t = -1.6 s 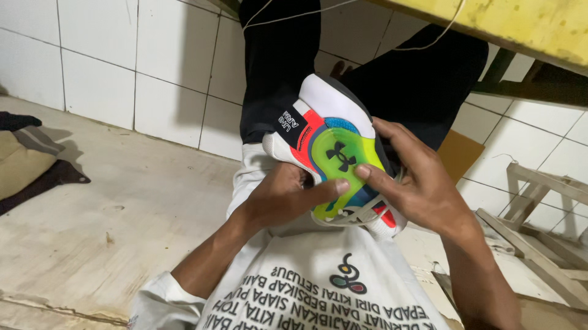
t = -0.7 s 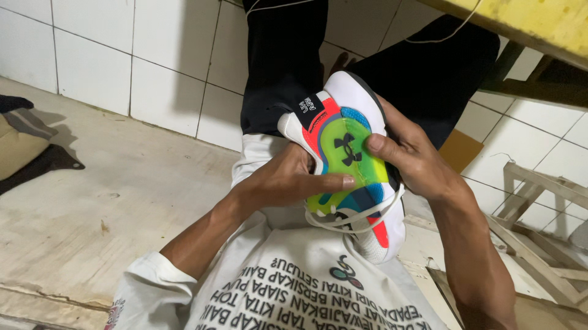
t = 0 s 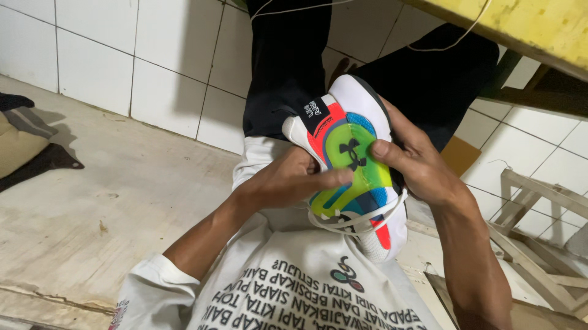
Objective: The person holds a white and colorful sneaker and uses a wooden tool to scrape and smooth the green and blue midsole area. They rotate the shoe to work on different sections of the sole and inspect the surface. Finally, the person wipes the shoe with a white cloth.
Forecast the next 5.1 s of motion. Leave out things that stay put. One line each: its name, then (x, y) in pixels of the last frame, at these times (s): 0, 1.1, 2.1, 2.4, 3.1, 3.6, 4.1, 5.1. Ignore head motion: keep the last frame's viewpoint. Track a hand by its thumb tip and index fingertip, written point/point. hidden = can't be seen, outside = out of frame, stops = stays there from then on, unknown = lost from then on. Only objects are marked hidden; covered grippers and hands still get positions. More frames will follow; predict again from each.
white and multicolored sneaker: (354, 171) (353, 165) (353, 171) (353, 171) (358, 170) (327, 133) (331, 131) (333, 132)
left hand: (351, 177)/(369, 157) (349, 177)/(360, 158) (335, 157)/(357, 151) (334, 157)/(357, 156) (347, 150)/(343, 174) (279, 116)/(311, 110) (273, 117)/(296, 97) (276, 113)/(302, 93)
right hand: (375, 149)/(364, 100) (372, 144)/(368, 95) (379, 155)/(369, 99) (381, 157)/(370, 98) (367, 158)/(357, 91) (475, 126)/(464, 83) (435, 188)/(418, 164) (576, 110)/(574, 87)

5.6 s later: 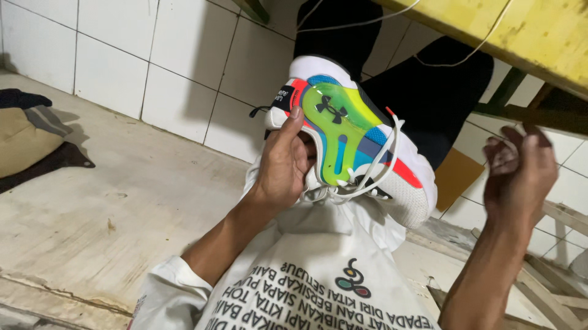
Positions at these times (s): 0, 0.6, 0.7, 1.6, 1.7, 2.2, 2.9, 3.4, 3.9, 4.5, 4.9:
white and multicolored sneaker: (350, 136) (350, 131) (350, 131) (346, 136) (345, 137) (345, 133) (343, 129) (353, 125) (357, 125) (357, 130) (358, 118)
left hand: (299, 115)/(327, 103) (297, 111)/(323, 95) (295, 110)/(322, 95) (288, 115)/(316, 97) (290, 115)/(320, 98) (287, 113)/(319, 98) (296, 116)/(312, 94) (333, 155)/(333, 113) (343, 152)/(338, 109) (344, 147)/(335, 107) (333, 151)/(337, 107)
right hand: (526, 142)/(523, 133) (422, 234)/(440, 171) (419, 233)/(439, 170) (419, 228)/(431, 180) (419, 227)/(431, 178) (418, 216)/(429, 171) (417, 207)/(427, 162) (426, 200)/(435, 158) (429, 194)/(438, 153) (429, 191)/(434, 151) (426, 195)/(442, 152)

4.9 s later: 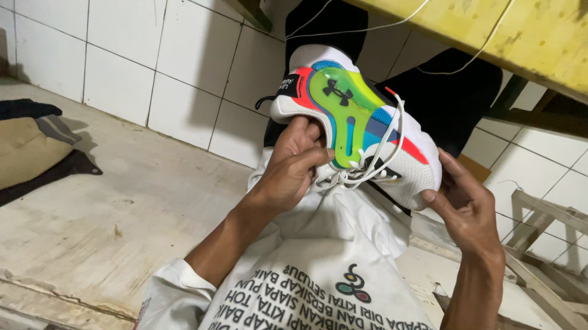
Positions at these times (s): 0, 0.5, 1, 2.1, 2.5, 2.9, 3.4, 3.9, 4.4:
white and multicolored sneaker: (358, 125) (356, 126) (367, 123) (434, 131) (389, 148) (378, 151) (388, 142) (386, 124) (383, 122)
left hand: (334, 157)/(337, 114) (331, 163)/(333, 119) (352, 175)/(355, 139) (379, 165)/(378, 133) (378, 157)/(349, 157) (292, 106)/(297, 99) (311, 102)/(332, 103) (329, 72)/(344, 68) (326, 73)/(341, 65)
right hand: (427, 201)/(442, 157) (420, 202)/(437, 155) (436, 201)/(462, 161) (564, 134)/(474, 103) (478, 139)/(443, 115) (473, 135)/(439, 113) (492, 123)/(453, 112) (491, 117)/(454, 113) (489, 116)/(450, 112)

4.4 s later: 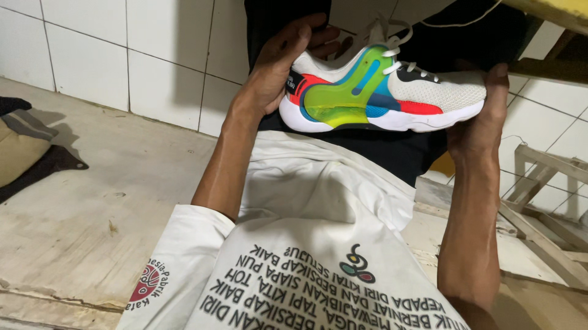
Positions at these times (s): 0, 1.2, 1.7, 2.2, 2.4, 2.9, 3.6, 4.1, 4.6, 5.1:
white and multicolored sneaker: (379, 90) (380, 93) (380, 95) (379, 96) (379, 96) (380, 97) (381, 96) (388, 126) (382, 136) (382, 144)
left hand: (307, 36)/(326, 24) (308, 37)/(326, 25) (308, 41)/(328, 27) (308, 42)/(327, 28) (308, 42)/(328, 28) (309, 41)/(327, 27) (309, 42)/(328, 26) (310, 107)/(320, 83) (280, 145)/(282, 123) (319, 166)/(304, 123)
right hand: (503, 73)/(456, 71) (506, 78)/(458, 72) (506, 80)/(460, 74) (505, 80)/(460, 71) (506, 80)/(461, 73) (505, 80)/(461, 74) (508, 80)/(461, 73) (496, 115)/(481, 102) (499, 138)/(516, 73) (529, 115)/(480, 86)

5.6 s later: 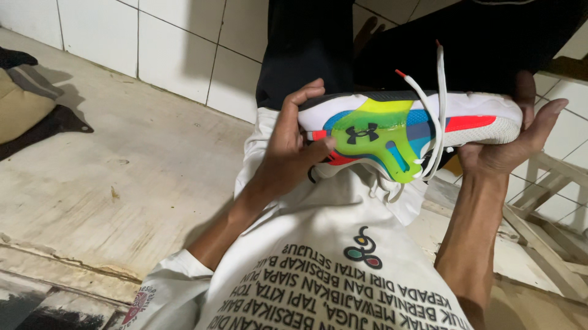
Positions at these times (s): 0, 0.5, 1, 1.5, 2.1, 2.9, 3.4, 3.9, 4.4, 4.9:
white and multicolored sneaker: (404, 131) (405, 127) (393, 113) (392, 112) (393, 110) (393, 129) (394, 127) (395, 131) (408, 140) (405, 136)
left hand: (332, 145)/(323, 98) (331, 143)/(324, 92) (315, 135)/(322, 110) (319, 119)/(328, 103) (320, 125)/(330, 104) (323, 158)/(353, 135) (322, 158)/(356, 130) (329, 161)/(356, 139) (344, 189)/(361, 133) (340, 176)/(359, 130)
right hand: (564, 108)/(516, 84) (557, 101)/(516, 74) (525, 49)/(472, 53) (518, 52)/(471, 55) (518, 58)/(476, 56) (509, 87)/(489, 64) (507, 89)/(488, 64) (507, 91)/(489, 66) (531, 85)/(508, 60) (521, 81)/(505, 57)

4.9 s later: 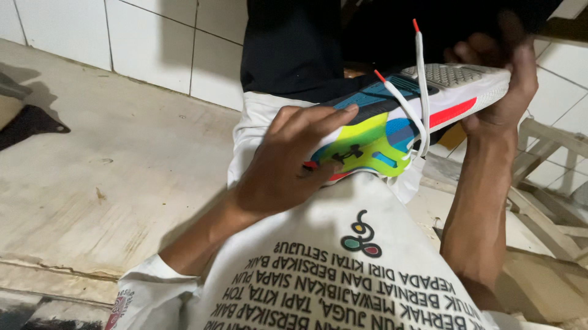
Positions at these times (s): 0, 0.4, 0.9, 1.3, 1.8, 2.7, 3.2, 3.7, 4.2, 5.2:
white and multicolored sneaker: (400, 117) (390, 115) (388, 113) (378, 89) (383, 42) (365, 87) (354, 99) (356, 98) (361, 100) (361, 100)
left hand: (333, 166)/(350, 116) (303, 137)/(332, 113) (315, 130)/(317, 125) (292, 106)/(297, 69) (294, 40)/outside (289, 113)/(303, 94) (313, 123)/(320, 93) (343, 124)/(323, 68) (348, 69)/(339, 10) unknown
right hand: (523, 50)/(504, 23) (516, 30)/(494, 16) (523, 42)/(489, 22) (467, 47)/(473, 17) (515, 22)/(493, 64) (492, 4)/(479, 27) (467, 26)/(461, 19) outside outside outside

